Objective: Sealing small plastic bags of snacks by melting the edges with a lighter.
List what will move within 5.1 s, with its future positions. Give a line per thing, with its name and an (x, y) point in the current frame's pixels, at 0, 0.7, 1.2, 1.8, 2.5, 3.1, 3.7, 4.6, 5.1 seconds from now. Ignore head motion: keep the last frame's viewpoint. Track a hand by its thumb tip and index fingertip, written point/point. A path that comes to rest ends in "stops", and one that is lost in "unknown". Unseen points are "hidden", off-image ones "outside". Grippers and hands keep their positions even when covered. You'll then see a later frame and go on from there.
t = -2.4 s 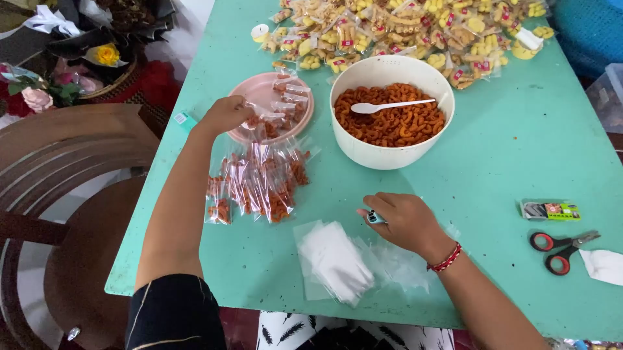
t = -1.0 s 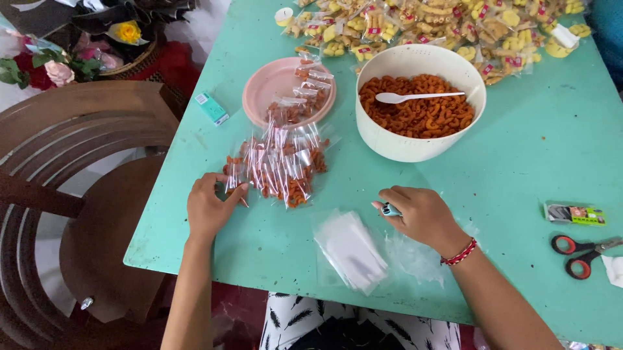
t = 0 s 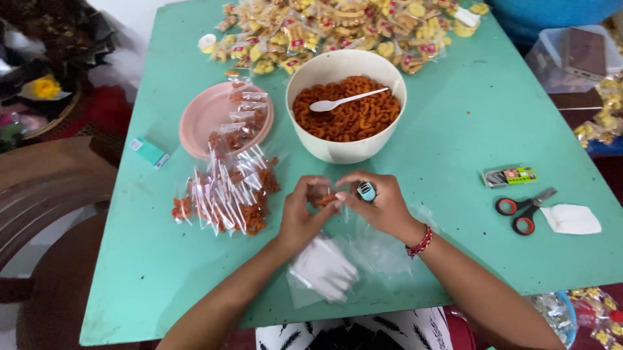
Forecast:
small clear bag of orange snacks: (326, 197) (331, 210) (335, 208) (336, 208) (338, 216) stops
left hand: (343, 205)/(329, 183) (338, 213)/(335, 201) (340, 210)/(335, 206) (324, 196)/(326, 193) (326, 199)/(327, 190) (316, 192)/(327, 180) (316, 195)/(325, 186) (322, 193)/(326, 193) (321, 196)/(323, 198)

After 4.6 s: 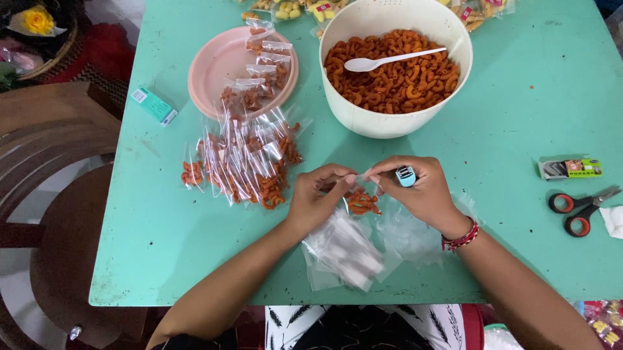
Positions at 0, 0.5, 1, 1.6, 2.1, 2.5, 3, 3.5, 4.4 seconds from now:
light blue stapler: (406, 176) (406, 175) (396, 178) (402, 176) (409, 172) (411, 172) (416, 171) (420, 167) (423, 167)
small clear bag of orange snacks: (361, 198) (360, 199) (362, 206) (365, 206) (366, 208) (368, 208) (370, 204) (372, 200) (375, 200)
left hand: (355, 175)/(359, 176) (353, 178)/(354, 181) (360, 184)/(361, 188) (359, 182)/(363, 183) (358, 183)/(361, 178) (357, 184)/(362, 176) (354, 184)/(361, 172) (352, 180)/(363, 167) (352, 181)/(364, 166)
right hand: (375, 178)/(368, 174) (376, 172)/(366, 158) (364, 182)/(361, 181) (366, 179)/(370, 183) (370, 183)/(376, 183) (377, 179)/(373, 179) (379, 174)/(373, 172) (384, 171)/(376, 167) (384, 170)/(377, 163)

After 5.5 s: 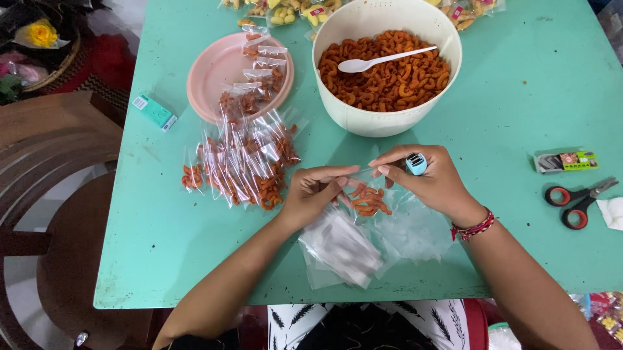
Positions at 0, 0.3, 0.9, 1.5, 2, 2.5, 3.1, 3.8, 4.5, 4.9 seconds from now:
light blue stapler: (416, 164) (415, 165) (414, 164) (411, 166) (409, 167) (409, 167) (407, 168) stops

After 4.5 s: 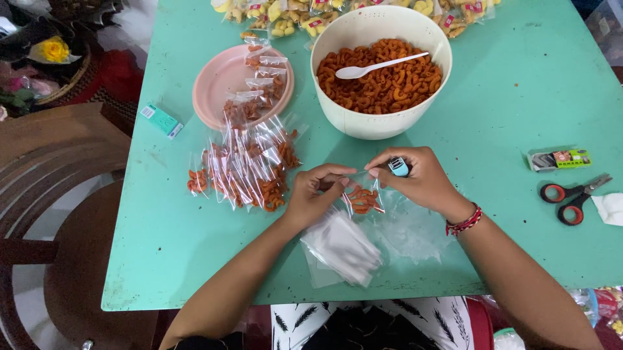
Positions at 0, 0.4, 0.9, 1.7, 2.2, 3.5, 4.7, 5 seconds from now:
left hand: (349, 179)/(358, 168) (350, 180)/(358, 168) (350, 181)/(359, 169) (350, 181)/(359, 171) (350, 180)/(358, 170) (352, 184)/(356, 180) (353, 181)/(357, 180) (356, 181)/(358, 185)
right hand: (372, 171)/(366, 165) (372, 171)/(366, 166) (372, 170)/(366, 165) (373, 169)/(366, 164) (372, 168)/(366, 164) (366, 177)/(364, 176) (367, 172)/(367, 181) (366, 175)/(368, 180)

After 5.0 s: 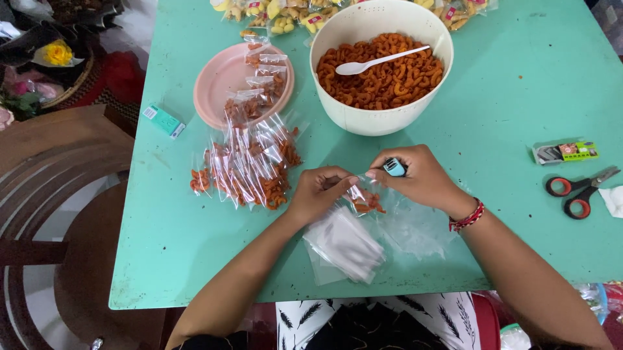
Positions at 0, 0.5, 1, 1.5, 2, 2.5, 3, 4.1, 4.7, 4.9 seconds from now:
light blue stapler: (393, 167) (389, 175) (396, 166) (401, 164) (406, 161) (412, 157) (409, 161) (406, 163) (400, 167) (399, 167)
small clear bag of orange snacks: (364, 198) (362, 200) (365, 196) (364, 193) (366, 190) (369, 189) (364, 194) (364, 184) stops
left hand: (358, 177)/(361, 181) (354, 177)/(358, 180) (354, 180)/(357, 178) (351, 175)/(356, 169) (349, 175)/(354, 162) (346, 177)/(355, 162) (344, 177)/(354, 171) (356, 172)/(358, 160) (355, 175)/(358, 172) (354, 173)/(358, 172)
right hand: (369, 170)/(370, 175) (361, 186)/(365, 185) (369, 174)/(369, 176) (373, 171)/(367, 169) (375, 167)/(368, 161) (377, 164)/(368, 156) (375, 169)/(368, 165) (373, 167)/(367, 159) (368, 171)/(363, 164) (368, 168)/(362, 162)

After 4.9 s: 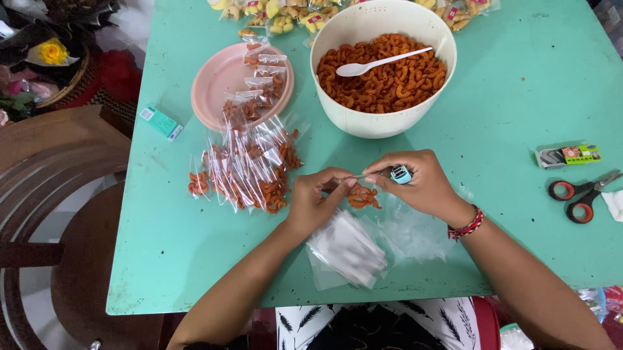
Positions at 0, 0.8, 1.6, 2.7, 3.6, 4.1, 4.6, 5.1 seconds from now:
light blue stapler: (400, 174) (403, 173) (408, 171) (503, 149) (539, 121) (473, 123) (382, 173) (391, 162)
small clear bag of orange snacks: (362, 193) (362, 191) (363, 186) (359, 185) (357, 182) (363, 188) (364, 198) (365, 196)
left hand: (354, 180)/(358, 178) (356, 179)/(353, 176) (352, 171)/(351, 169) (340, 174)/(342, 174) (340, 172)/(341, 172) (349, 180)/(350, 176) (359, 185)/(356, 180) (357, 183)/(357, 180)
right hand: (368, 175)/(363, 169) (371, 172)/(366, 167) (373, 168)/(371, 166) (504, 112)/(519, 122) (561, 123)/(556, 88) (450, 136)/(482, 121) (366, 198)/(376, 167) (373, 183)/(384, 156)

